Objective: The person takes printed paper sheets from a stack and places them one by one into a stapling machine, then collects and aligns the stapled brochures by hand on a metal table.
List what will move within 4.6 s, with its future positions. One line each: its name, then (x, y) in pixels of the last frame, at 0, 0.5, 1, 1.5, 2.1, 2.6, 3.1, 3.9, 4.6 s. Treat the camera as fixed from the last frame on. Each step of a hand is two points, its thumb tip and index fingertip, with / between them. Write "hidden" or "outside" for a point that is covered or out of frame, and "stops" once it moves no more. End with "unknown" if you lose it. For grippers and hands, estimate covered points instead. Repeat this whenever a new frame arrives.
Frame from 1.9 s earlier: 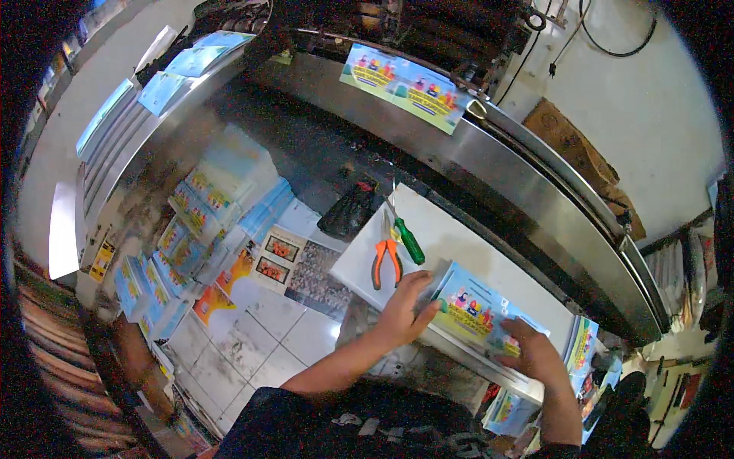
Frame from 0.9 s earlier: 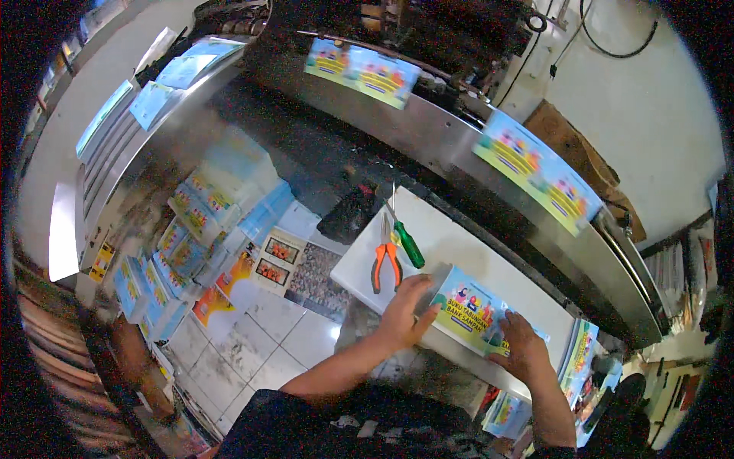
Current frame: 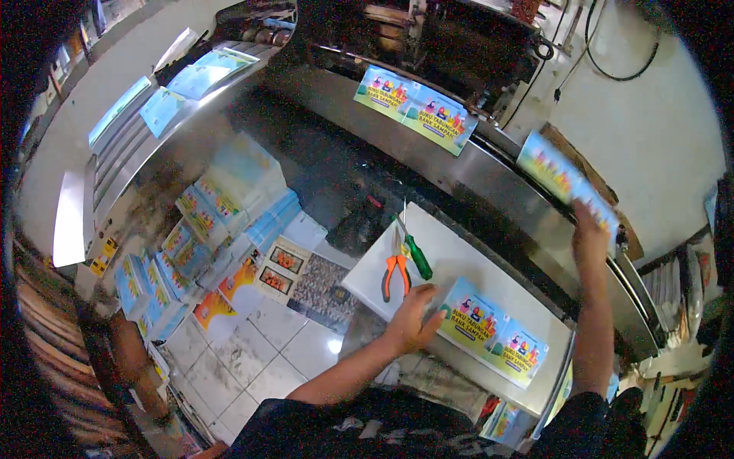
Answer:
colorful printed brochure: (568, 186) (414, 111) (414, 111) (414, 111) (414, 111) hidden hidden hidden hidden
colorful printed brochure: (493, 332) (493, 332) (484, 333) (562, 200) (410, 109) (410, 109) (410, 109) hidden hidden
colorful printed brochure: hidden hidden hidden (490, 333) (490, 333) (527, 288) (552, 206) stops
colorful printed brochure: hidden hidden hidden hidden hidden (488, 334) (488, 334) (569, 230) (534, 188)
right hand: (583, 222)/(577, 206) (489, 368)/(504, 328) (513, 358)/(512, 338) (576, 228)/(575, 211) (483, 376)/(495, 334) (581, 298)/(581, 280) (533, 286)/(537, 267) (618, 245)/(616, 225) (487, 371)/(497, 333)

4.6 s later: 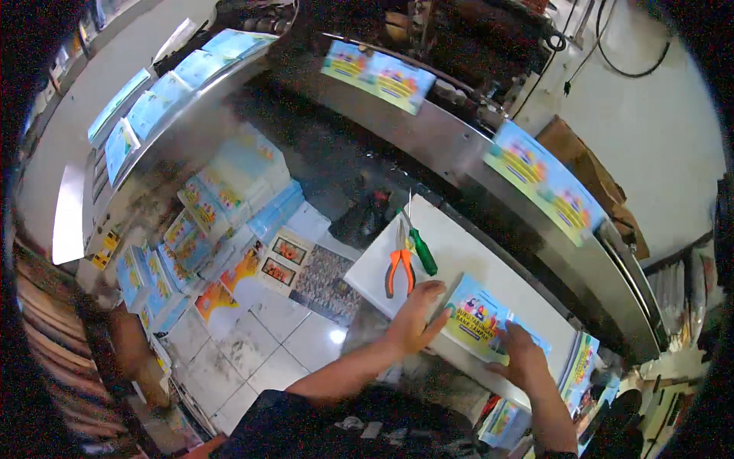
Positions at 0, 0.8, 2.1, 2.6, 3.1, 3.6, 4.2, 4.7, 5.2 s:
colorful printed brochure: (490, 321) (590, 166) (420, 95) (420, 95) hidden hidden hidden hidden hidden
colorful printed brochure: hidden (500, 327) (610, 151) (425, 96) (425, 96) (425, 96) (425, 96) hidden hidden
colorful printed brochure: hidden hidden (495, 318) (495, 318) (493, 321) (586, 148) (425, 94) stops
left hand: (447, 314)/(441, 287) (450, 308)/(443, 283) (448, 305)/(443, 279) (450, 304)/(445, 281) (451, 300)/(445, 276) (450, 294)/(446, 271) (449, 301)/(447, 277) stops
right hand: (491, 369)/(502, 330) (600, 199)/(599, 181) (621, 195)/(621, 170) (499, 353)/(511, 314) (522, 342)/(519, 327) (596, 189)/(593, 168) (482, 369)/(497, 333) (480, 369)/(496, 336) (483, 368)/(501, 338)

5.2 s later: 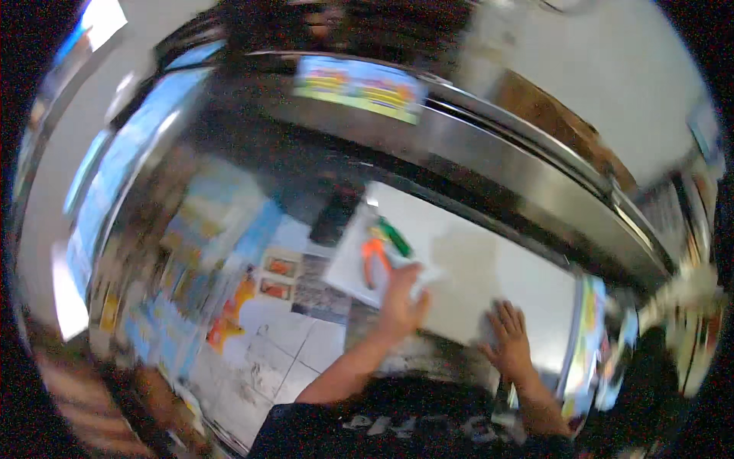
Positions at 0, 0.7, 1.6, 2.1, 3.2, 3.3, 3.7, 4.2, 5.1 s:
colorful printed brochure: hidden hidden (478, 324) (471, 328) (517, 158) stops
colorful printed brochure: (586, 341) (591, 351) (519, 352) (497, 347) hidden hidden (462, 328) (544, 190) (339, 93)
left hand: (423, 291)/(418, 269) (402, 295)/(401, 278) (424, 332)/(425, 318) (430, 317)/(416, 285) (412, 308)/(409, 284) (414, 308)/(411, 286) (411, 306)/(412, 286) (418, 303)/(414, 283) (420, 305)/(414, 285)
right hand: (481, 346)/(491, 313) (568, 386)/(567, 382) (534, 337)/(558, 306) (525, 340)/(550, 313) (521, 219)/(515, 199) (504, 287)/(505, 257) (487, 369)/(481, 334) (615, 194)/(612, 173) (491, 246)/(499, 229)

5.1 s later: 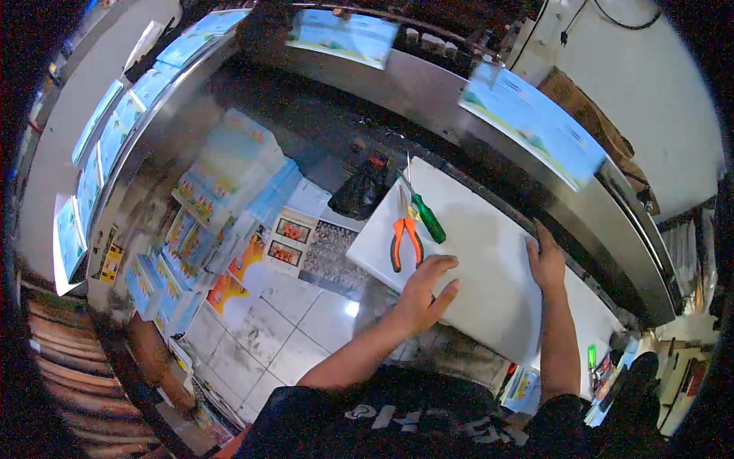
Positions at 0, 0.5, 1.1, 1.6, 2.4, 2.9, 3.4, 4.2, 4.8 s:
colorful printed brochure: (342, 38) (342, 38) (342, 38) (342, 38) (342, 38) (219, 9) (190, 11) (139, 42) (190, 20)
left hand: (457, 285)/(453, 263) (459, 279)/(455, 260) (463, 284)/(461, 264) (472, 285)/(470, 270) (483, 308)/(484, 295) (283, 295)/(295, 280) (151, 265)/(154, 252) (99, 153)/(104, 113) (118, 163)/(116, 111)
right hand: (529, 240)/(538, 225) (568, 227)/(573, 224) (572, 228)/(576, 226) (556, 237)/(560, 229) (557, 224)/(561, 215) (229, 25)/(238, 3) outside (134, 71)/(163, 73) (190, 63)/(203, 58)

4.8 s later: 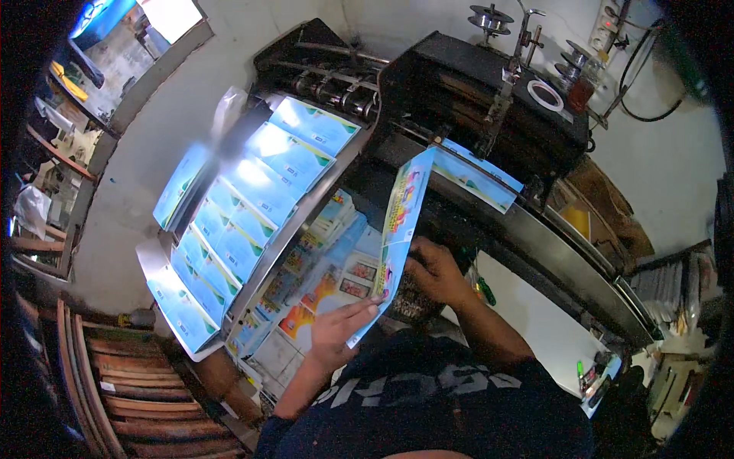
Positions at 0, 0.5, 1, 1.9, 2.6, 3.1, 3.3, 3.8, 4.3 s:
colorful printed brochure: (397, 235) (378, 238) (365, 252) (356, 261) (425, 252) (514, 255) (638, 211) (571, 243) (571, 243)
left hand: (366, 323)/(374, 306) (353, 313)/(368, 296) (344, 316)/(365, 298) (327, 267)/(331, 256) (416, 282)/(419, 262) (447, 249)/(465, 246) (451, 262)/(462, 258) (419, 267)/(421, 261) (424, 274)/(423, 269)
right hand: (401, 265)/(400, 253) (386, 272)/(390, 257) (381, 275)/(386, 268) (400, 288)/(402, 252) (428, 277)/(429, 265) (545, 279)/(549, 271) (638, 272)/(644, 250) (560, 282)/(562, 271) (472, 293)/(481, 287)

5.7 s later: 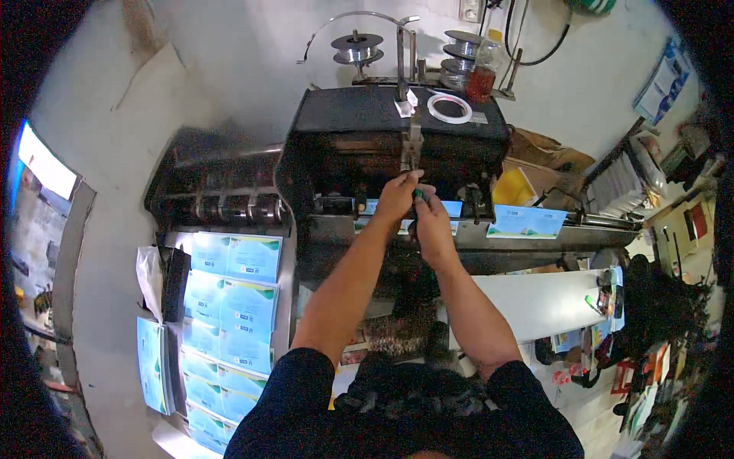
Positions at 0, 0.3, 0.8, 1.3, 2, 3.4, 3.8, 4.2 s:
right hand: (418, 196)/(412, 192) (421, 183)/(413, 194) (427, 183)/(420, 194) (402, 186)/(406, 188) (422, 188)/(421, 183) (418, 188)/(427, 178) (419, 215)/(429, 184) (419, 210)/(430, 181)

